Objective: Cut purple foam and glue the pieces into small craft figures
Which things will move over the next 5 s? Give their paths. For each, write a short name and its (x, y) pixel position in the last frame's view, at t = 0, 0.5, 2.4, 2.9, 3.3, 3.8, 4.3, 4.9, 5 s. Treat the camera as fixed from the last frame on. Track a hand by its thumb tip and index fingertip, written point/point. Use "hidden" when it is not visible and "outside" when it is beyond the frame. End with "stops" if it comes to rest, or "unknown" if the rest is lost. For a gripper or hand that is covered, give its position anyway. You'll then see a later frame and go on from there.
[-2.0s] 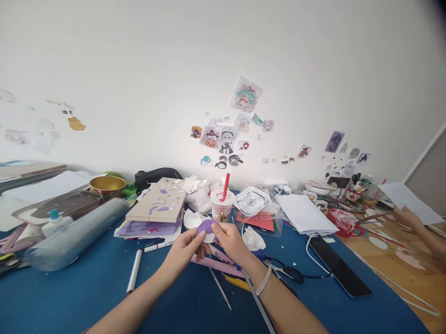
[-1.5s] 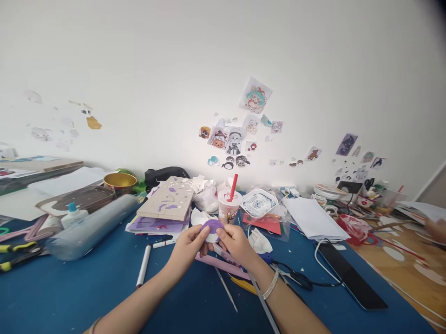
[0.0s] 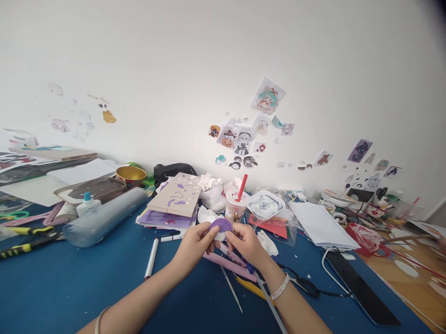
purple foam disc with white patch: (222, 228) (221, 229) (197, 246) (198, 242) hidden hidden hidden (199, 243) (200, 243)
left hand: (222, 227)/(218, 240) (221, 226)/(216, 239) (187, 214)/(209, 204) (185, 209)/(214, 204) unknown
right hand: (225, 232)/(232, 247) (219, 242)/(221, 249) (181, 221)/(183, 197) (193, 205)/(191, 187) (153, 242)/(166, 203) (170, 218)/(177, 194) (169, 216)/(175, 198) (206, 226)/(204, 232) (207, 226)/(205, 231)

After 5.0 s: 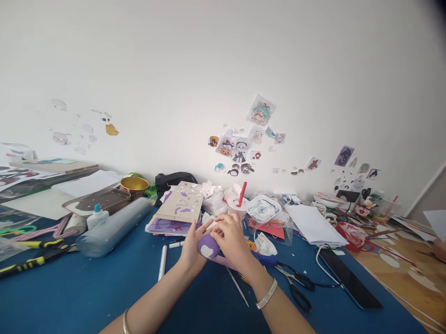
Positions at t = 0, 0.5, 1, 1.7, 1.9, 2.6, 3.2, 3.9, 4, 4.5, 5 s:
purple foam disc with white patch: (208, 246) (214, 232) (200, 212) (203, 216) (205, 217) (191, 210) (228, 238) (198, 220) (192, 217) (199, 217) (201, 219)
pink mini hair straightener: (224, 262) (224, 262) (224, 262) (224, 262) (224, 262) (239, 240) (241, 221) (230, 237) (224, 244) (230, 250) (230, 250)
blue hot glue gun: (265, 259) (265, 259) (265, 259) (253, 250) (255, 243) (271, 244) stops
left hand: (203, 220)/(214, 218) (211, 219)/(209, 219) (204, 216)/(201, 224) (205, 216)/(202, 226) (206, 217)/(202, 228) (192, 211)/(189, 221) (227, 235)/(231, 241) (202, 221)/(202, 230) (196, 217)/(195, 228) (201, 218)/(201, 228) (202, 219)/(203, 229)
right hand: (214, 230)/(213, 234) (221, 220)/(220, 224) (210, 253)/(215, 241) (263, 261)/(261, 252) (262, 256)/(257, 252) (246, 256)/(246, 244) (241, 234)/(243, 227) (233, 247)/(235, 242) (228, 256)/(232, 248) (345, 250)/(342, 249) (329, 256)/(350, 259)

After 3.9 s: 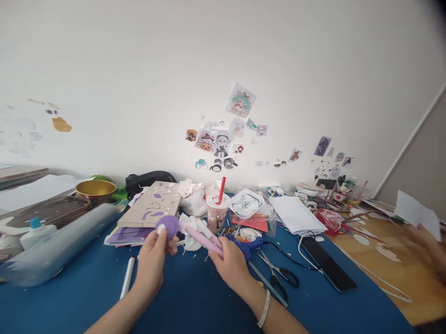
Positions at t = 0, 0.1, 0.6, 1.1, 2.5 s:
pink mini hair straightener: (206, 241) (200, 249) (206, 256) stops
right hand: (212, 251)/(215, 244) (206, 262)/(212, 251) (324, 239)/(322, 238) (310, 246)/(329, 246) (351, 266)/(351, 260)

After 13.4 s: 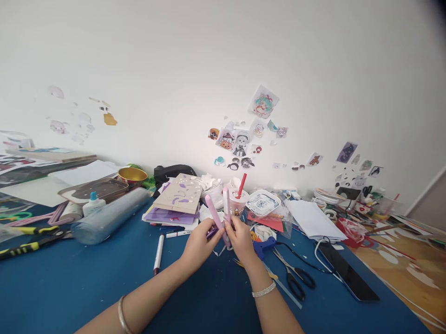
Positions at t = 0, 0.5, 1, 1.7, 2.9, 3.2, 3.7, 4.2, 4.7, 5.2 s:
pink mini hair straightener: (221, 218) (219, 219) (211, 223) (214, 235) (223, 237) (223, 236) (223, 236) (224, 236) (223, 236) (219, 231)
yellow craft knife: (240, 263) (240, 263) (240, 263) (245, 263) (237, 239) (236, 237) (237, 237) (239, 234) (243, 225) (260, 223)
left hand: (222, 229)/(224, 228) (227, 234)/(228, 226) (229, 241)/(227, 230) (234, 255)/(233, 240) (240, 261)/(236, 252) (240, 261)/(235, 251) (239, 260)/(233, 253) (240, 261)/(234, 253) (240, 260)/(234, 251) (237, 252)/(232, 247)
right hand: (226, 222)/(223, 221) (227, 222)/(221, 219) (235, 229)/(226, 219) (252, 262)/(253, 269) (246, 247)/(242, 231) (244, 245)/(241, 229) (244, 244)/(242, 234) (247, 240)/(247, 234) (253, 234)/(252, 227) (267, 226)/(263, 233)

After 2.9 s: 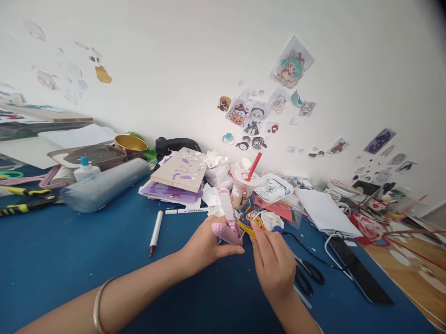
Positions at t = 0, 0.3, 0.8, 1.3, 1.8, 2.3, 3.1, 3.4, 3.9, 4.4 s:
pink mini hair straightener: (228, 223) (228, 222) (227, 222) (229, 222) (228, 222) (223, 215) (223, 214) (223, 213) (223, 213) (217, 225)
yellow craft knife: (247, 229) (246, 228) (247, 226) (250, 224) (259, 216) (271, 211) (282, 223) (287, 220) (280, 227) (255, 231)
left hand: (247, 252)/(241, 241) (246, 252)/(240, 239) (245, 250)/(237, 241) (246, 252)/(239, 241) (247, 251)/(239, 239) (244, 241)/(237, 234) (243, 241)/(238, 236) (242, 240)/(239, 237) (242, 239)/(238, 235) (241, 239)/(238, 232)
right hand: (254, 237)/(254, 220) (253, 235)/(252, 218) (253, 234)/(252, 223) (258, 230)/(259, 224) (269, 226)/(267, 217) (278, 214)/(271, 221) (289, 225)/(285, 226) (292, 222)/(288, 221) (284, 227)/(280, 230) (263, 231)/(259, 243)

